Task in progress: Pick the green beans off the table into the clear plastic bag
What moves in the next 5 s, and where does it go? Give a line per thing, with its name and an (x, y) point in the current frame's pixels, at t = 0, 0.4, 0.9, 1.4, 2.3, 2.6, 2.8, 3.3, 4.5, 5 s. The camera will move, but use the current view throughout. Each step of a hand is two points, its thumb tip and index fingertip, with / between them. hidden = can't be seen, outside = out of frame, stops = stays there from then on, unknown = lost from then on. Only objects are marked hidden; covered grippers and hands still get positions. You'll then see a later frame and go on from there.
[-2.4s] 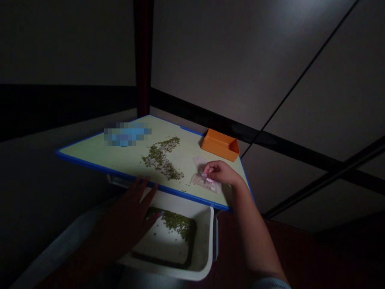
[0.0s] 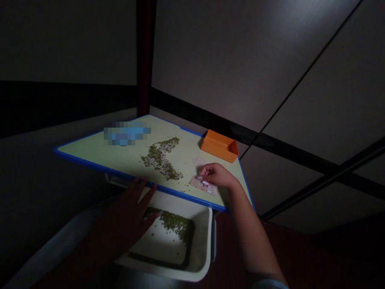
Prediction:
clear plastic bag: (203, 183) (202, 182) (201, 182) (199, 184) (199, 180) (198, 180) (197, 180) (196, 183) (196, 187) (196, 187)
right hand: (196, 181)/(202, 179) (195, 179)/(200, 178) (194, 180)/(199, 179) (192, 183)/(197, 181) (193, 177)/(198, 176) (193, 177)/(196, 177) (193, 177)/(194, 176) (190, 181)/(193, 180) (191, 185)/(197, 183) (190, 185)/(196, 183)

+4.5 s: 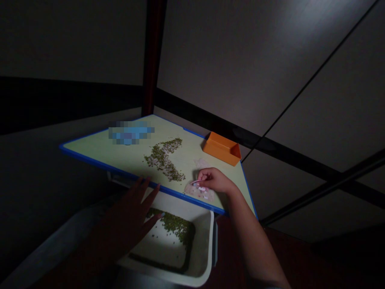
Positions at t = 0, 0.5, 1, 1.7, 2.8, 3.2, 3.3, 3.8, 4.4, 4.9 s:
clear plastic bag: (199, 189) (198, 190) (197, 190) (200, 180) (189, 171) (191, 176) (193, 178) (198, 178) (206, 182) (206, 183)
right hand: (193, 187)/(199, 185) (193, 187)/(199, 185) (192, 187)/(198, 185) (199, 175)/(203, 176) (189, 166)/(189, 166) (190, 170)/(189, 172) (191, 172)/(190, 173) (197, 174)/(196, 175) (200, 180)/(204, 181) (201, 182)/(204, 182)

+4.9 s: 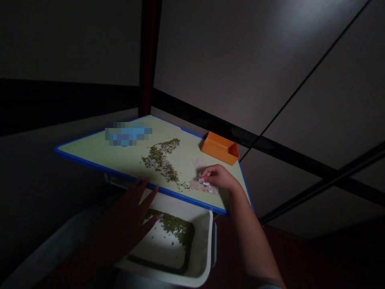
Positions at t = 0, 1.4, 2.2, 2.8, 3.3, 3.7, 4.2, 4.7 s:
clear plastic bag: (204, 183) (199, 187) (201, 186) (199, 187) (198, 189) (196, 186) (193, 185) (191, 185)
right hand: (199, 182)/(202, 182) (194, 185)/(198, 184) (193, 184)/(201, 183) (192, 185)/(198, 184) (190, 186)/(197, 185) (188, 184)/(196, 184) (187, 182)/(193, 182) (187, 181)/(191, 182)

